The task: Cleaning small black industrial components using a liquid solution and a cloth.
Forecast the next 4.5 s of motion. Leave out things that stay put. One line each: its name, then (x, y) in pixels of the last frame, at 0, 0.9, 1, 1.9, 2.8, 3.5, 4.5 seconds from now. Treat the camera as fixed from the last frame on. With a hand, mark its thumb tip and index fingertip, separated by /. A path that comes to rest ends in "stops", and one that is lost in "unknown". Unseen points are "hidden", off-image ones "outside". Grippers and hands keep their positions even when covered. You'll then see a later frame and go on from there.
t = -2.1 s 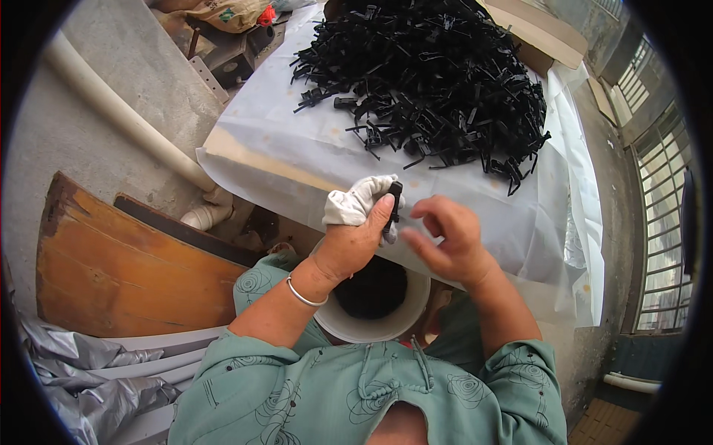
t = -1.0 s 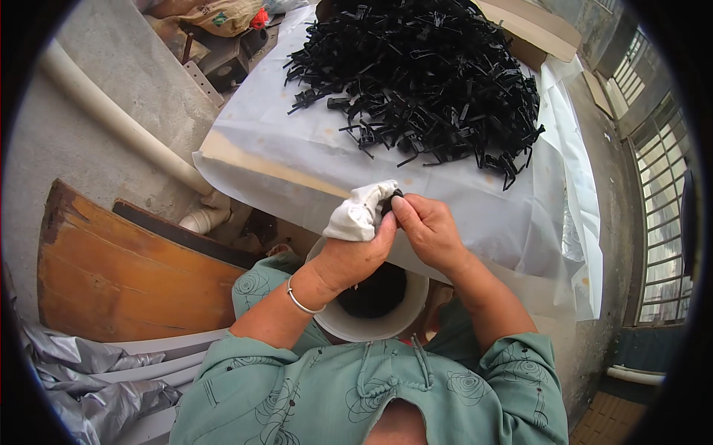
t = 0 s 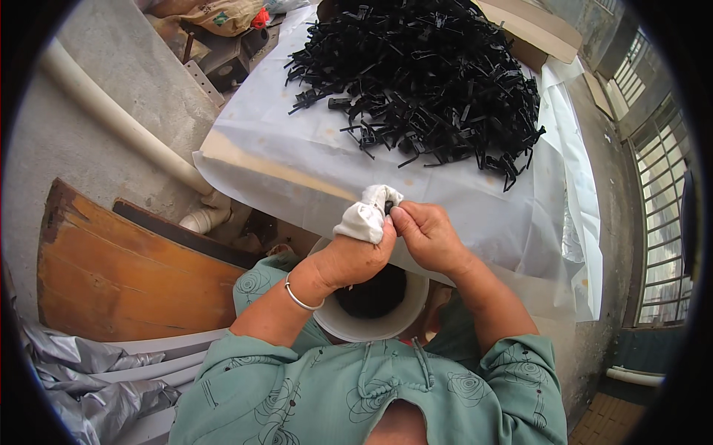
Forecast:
white cloth: (364, 216) (385, 189) (388, 195) (339, 298) (356, 265) (357, 233) (378, 248)
small black plastic component: hidden (420, 177) (421, 182) (386, 300) (393, 256) (386, 233) (404, 239)
left hand: (390, 220)/(399, 203) (402, 178)/(412, 175) (405, 177)/(413, 174) (381, 310)/(388, 282) (390, 270)/(396, 243) (390, 242)/(404, 215) (403, 255)/(415, 230)
right hand: (394, 211)/(398, 226) (425, 196)/(426, 191) (425, 209)/(426, 202) (370, 327)/(383, 322) (395, 256)/(387, 271) (422, 257)/(419, 251) (410, 245)/(416, 256)

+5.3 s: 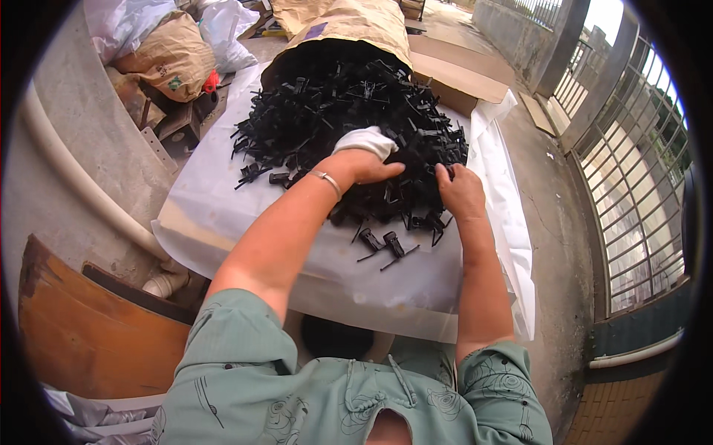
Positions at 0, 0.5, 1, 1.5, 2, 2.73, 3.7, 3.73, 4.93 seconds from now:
white cloth: (365, 141) (309, 169) (282, 165) (335, 277) (333, 297) (317, 284) (326, 301) (325, 302) (325, 287)
small black plastic component: hidden hidden (398, 251) (374, 274) (360, 295) (346, 278) (345, 291) (345, 292) hidden
pile of black plastic components: (356, 129) (357, 154) (357, 160) stops
left hand: (398, 165)/(391, 148) (332, 193)/(338, 181) (311, 173)/(314, 171) (370, 278)/(371, 263) (371, 303)/(375, 284) (353, 291)/(350, 269) (349, 304)/(355, 285) (348, 304)/(353, 285) (362, 293)/(362, 270)
right hand: (442, 167)/(453, 172) (423, 220)/(431, 211) (396, 258)/(409, 254) (372, 288)/(379, 286) (371, 287)/(384, 290) (370, 298)/(367, 293) (349, 295)/(356, 302) (348, 295)/(355, 301) (364, 287)/(375, 294)

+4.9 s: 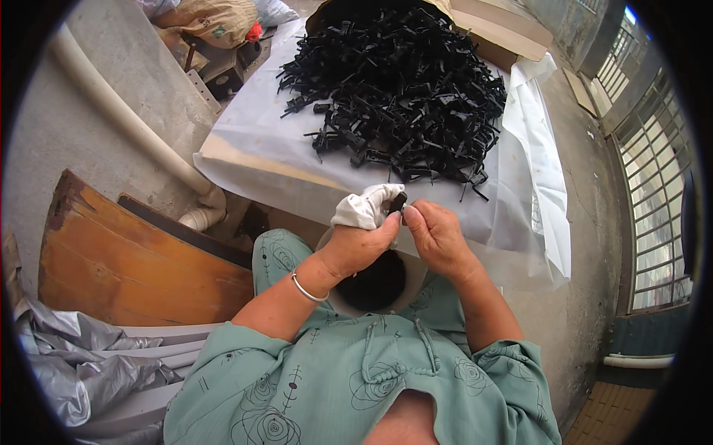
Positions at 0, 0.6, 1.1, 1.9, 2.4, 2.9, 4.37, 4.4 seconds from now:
white cloth: (363, 208) (357, 206) (363, 220) (362, 213) (361, 209) (370, 217) (369, 223) (370, 224)
small black plastic component: (398, 204) (391, 199) (393, 210) (385, 211) (383, 210) (393, 215) hidden hidden
left hand: (400, 216)/(401, 194) (391, 213)/(393, 193) (392, 219)/(393, 195) (388, 223)/(399, 204) (387, 223)/(395, 205) (397, 227)/(406, 206) stops
right hand: (403, 209)/(412, 219) (409, 212)/(407, 217) (395, 212)/(396, 227) (398, 226)/(403, 224) (430, 207)/(434, 220) (404, 220)/(408, 234) stops

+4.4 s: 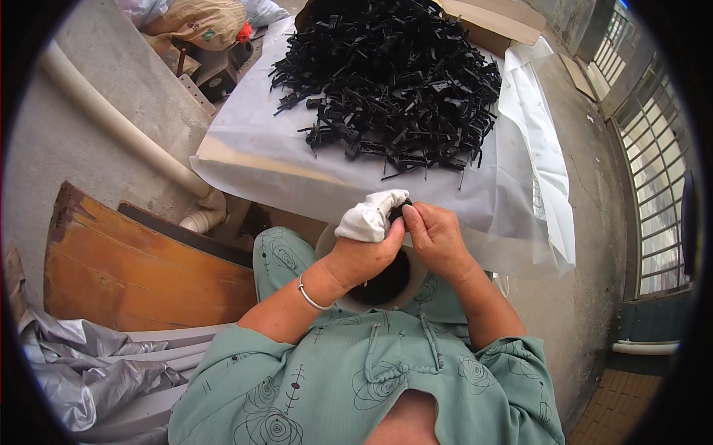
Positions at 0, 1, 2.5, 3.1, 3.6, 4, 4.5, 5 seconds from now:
white cloth: (369, 217) (368, 215) (382, 240) (367, 215) (364, 223) (347, 201) (360, 211) (357, 215)
small black plastic component: hidden hidden (422, 262) (404, 215) (394, 215) (375, 196) (383, 209) (379, 211)
left hand: (399, 217)/(401, 196) (392, 220)/(404, 198) (411, 272)/(423, 254) (402, 228)/(405, 204) (392, 223)/(394, 201) (379, 206)/(381, 187) (386, 220)/(395, 202) (381, 221)/(388, 206)
right hand: (403, 212)/(410, 223) (402, 221)/(406, 220) (418, 241)/(418, 250) (406, 206)/(418, 210) (395, 216)/(395, 231) (402, 221)/(404, 217) (397, 216)/(402, 226) (387, 216)/(387, 235)

